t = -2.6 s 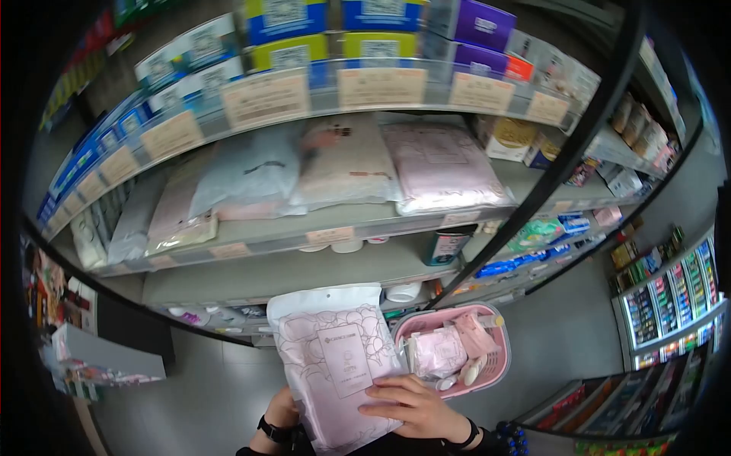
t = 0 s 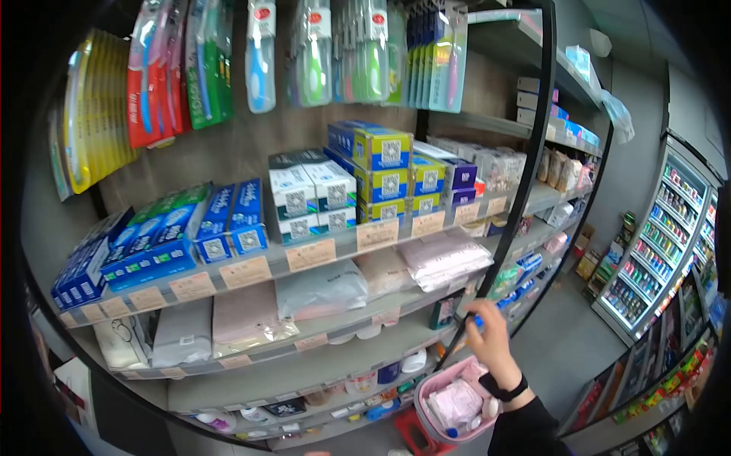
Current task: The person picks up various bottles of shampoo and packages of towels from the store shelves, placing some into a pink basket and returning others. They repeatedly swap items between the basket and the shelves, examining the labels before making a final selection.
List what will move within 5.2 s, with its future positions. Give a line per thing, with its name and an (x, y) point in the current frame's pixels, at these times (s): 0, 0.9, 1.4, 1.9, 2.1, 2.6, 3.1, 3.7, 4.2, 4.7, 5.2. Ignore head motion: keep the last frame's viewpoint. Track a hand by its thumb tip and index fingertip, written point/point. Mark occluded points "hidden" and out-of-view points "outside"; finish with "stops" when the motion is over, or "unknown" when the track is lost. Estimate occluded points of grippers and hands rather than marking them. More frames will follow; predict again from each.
pale pink towel in floral-print bag: (455, 405) (455, 405) (462, 394) (465, 392) (472, 385) (443, 375) (434, 401) (465, 266) (433, 248) (455, 238) (447, 237)

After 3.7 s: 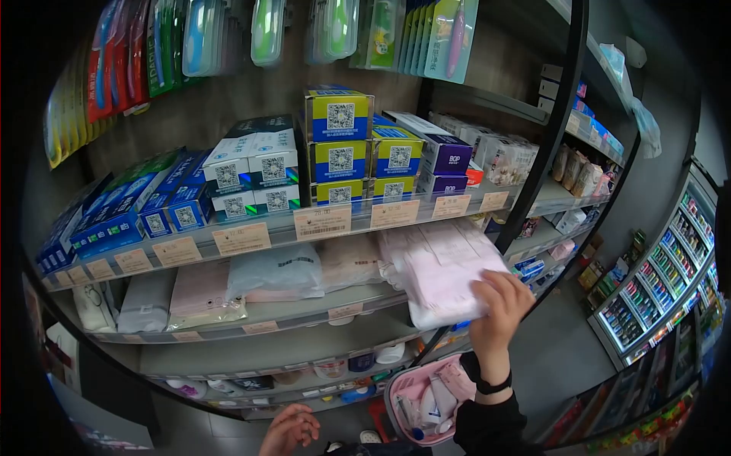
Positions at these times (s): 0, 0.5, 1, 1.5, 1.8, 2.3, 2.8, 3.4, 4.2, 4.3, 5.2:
pale pink towel in floral-print bag: (448, 271) (415, 244) (442, 236) (434, 233) stops
peach towel in frosted bag with red lettering: (457, 381) (457, 381) (457, 381) (457, 381) (457, 381) (452, 376) (417, 383) (343, 410) (293, 378) (278, 372) (396, 307)
left hand: (300, 417)/(309, 410) (294, 423)/(303, 417) (308, 416)/(317, 410) (304, 419)/(311, 414) (328, 409)/(330, 405) (352, 410)/(356, 407) (386, 399)/(382, 392) (296, 417)/(300, 389) (260, 446)/(253, 420) (259, 448)/(247, 423) outside
right hand: (484, 297)/(478, 284) (440, 258)/(435, 237) (391, 271)/(397, 248) (463, 323)/(465, 315) (469, 379)/(476, 370) (461, 388)/(464, 382) (443, 402)/(440, 394) (400, 433)/(383, 429) (356, 423)/(363, 397) (350, 434)/(362, 399) (431, 371)/(465, 379)

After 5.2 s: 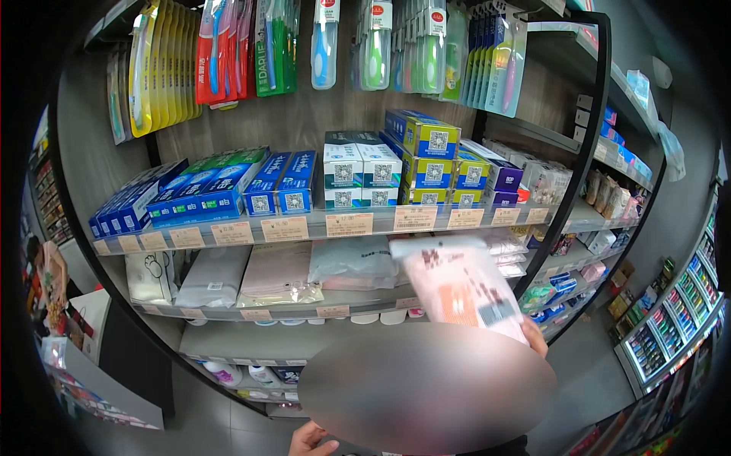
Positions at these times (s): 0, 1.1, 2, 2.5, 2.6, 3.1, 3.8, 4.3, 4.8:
peach towel in frosted bag with red lettering: (463, 290) (420, 251) stops
pair of cotton towel packs with cream tops: (431, 421) (431, 421) (431, 421) (434, 420) (437, 417) (414, 388) (305, 422) (328, 418) (294, 422)
left hand: (341, 446)/(339, 436) (336, 433)/(334, 426) (384, 407)/(385, 403) (381, 407)/(381, 402) (375, 407)/(376, 402) (347, 411)/(360, 404) (269, 429)/(271, 407) (252, 410)/(268, 405) (244, 413)/(265, 409)
right hand: (487, 342)/(515, 346) (470, 332)/(471, 327) (428, 413)/(435, 403) (443, 411)/(446, 400) (445, 412)/(448, 402) (430, 421)/(427, 403) (312, 448)/(323, 434) (374, 436)/(376, 418) (308, 445)/(318, 439)

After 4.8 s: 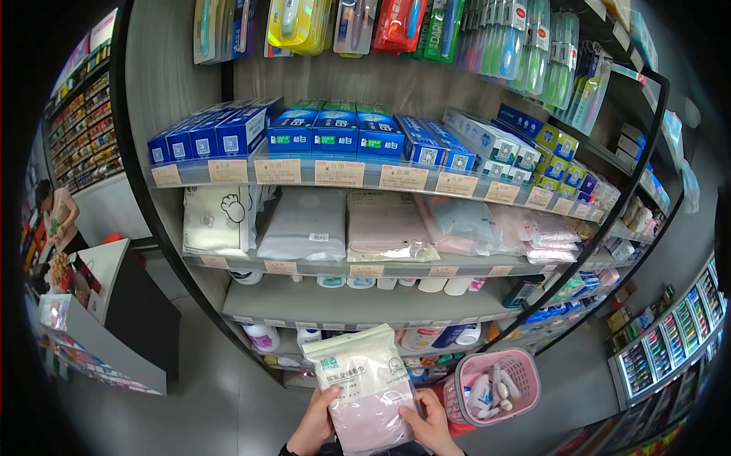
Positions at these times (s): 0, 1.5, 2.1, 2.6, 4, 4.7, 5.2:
pair of cotton towel packs with cream tops: (363, 390) (377, 221) (369, 223) (367, 218) (398, 220) stops
white towel in frosted grey zip bag: hidden hidden hidden hidden (483, 387) (514, 360) (465, 334)
left hand: (326, 382)/(342, 376) (346, 191)/(348, 189) (344, 189)/(345, 185) (342, 191)/(330, 183) (434, 348)/(434, 351) (453, 347)/(455, 345) (469, 370)/(456, 345)
right hand: (399, 411)/(408, 403) (514, 387)/(510, 377) (522, 367)/(518, 361) (522, 359)/(522, 354) (495, 381)/(494, 382) (525, 361)/(526, 352) (483, 377)/(484, 347)

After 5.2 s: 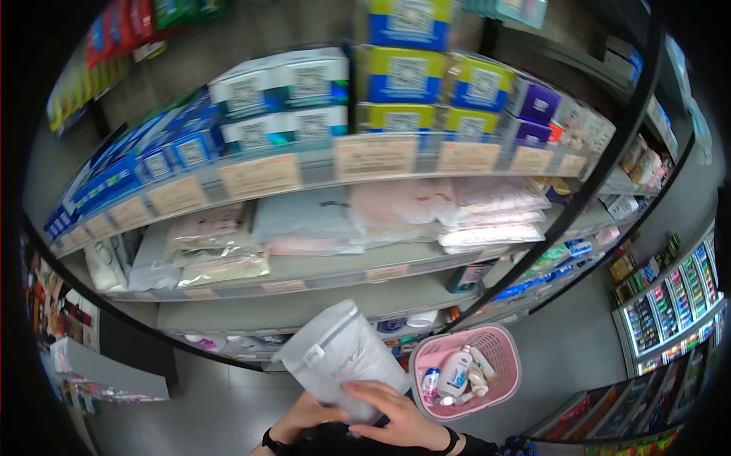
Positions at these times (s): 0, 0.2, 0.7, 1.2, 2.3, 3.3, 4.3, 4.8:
white towel in frosted grey zip bag: (343, 361) (304, 374) (274, 381) (265, 377) (120, 324) (146, 248) (159, 258) (149, 256)
left hand: (347, 408)/(343, 368) (295, 396)/(296, 368) (219, 422)/(234, 375) (220, 419)/(214, 368) (104, 379)/(86, 373) (145, 288)/(136, 256) (236, 272)/(200, 240) (237, 275)/(202, 240)
right hand: (359, 423)/(357, 388) (347, 411)/(348, 393) (324, 384)/(340, 347) (317, 365)/(308, 339) (348, 405)/(333, 385) (462, 382)/(461, 374) (446, 377)/(453, 380) (450, 367)/(450, 367)

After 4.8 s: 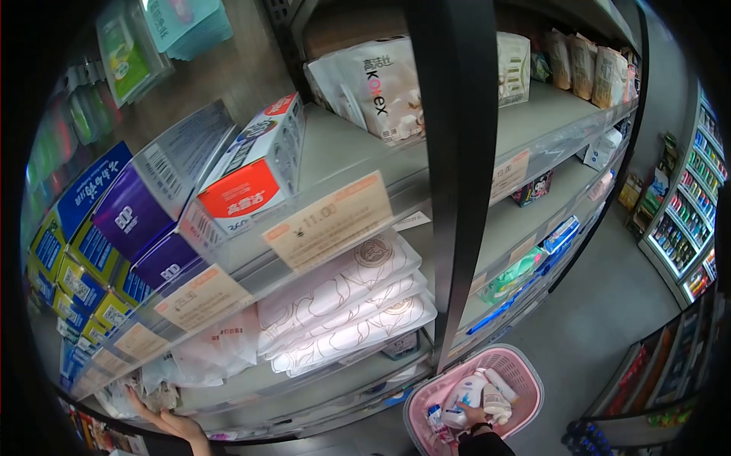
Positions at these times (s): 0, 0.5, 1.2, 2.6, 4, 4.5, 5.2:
white pump shampoo bottle with blue label: (464, 400) (453, 415) outside (417, 393) (412, 366) (413, 366) hidden
left hand: (160, 409)/(129, 390) (155, 409)/(132, 394) outside (349, 439)/(360, 429) outside (272, 443)/(251, 424) (297, 428)/(268, 406)
right hand: (459, 403)/(461, 400) (457, 416)/(455, 413) outside (421, 414)/(416, 407) (412, 358)/(406, 358) (446, 413)/(447, 409) (428, 427)/(438, 415)

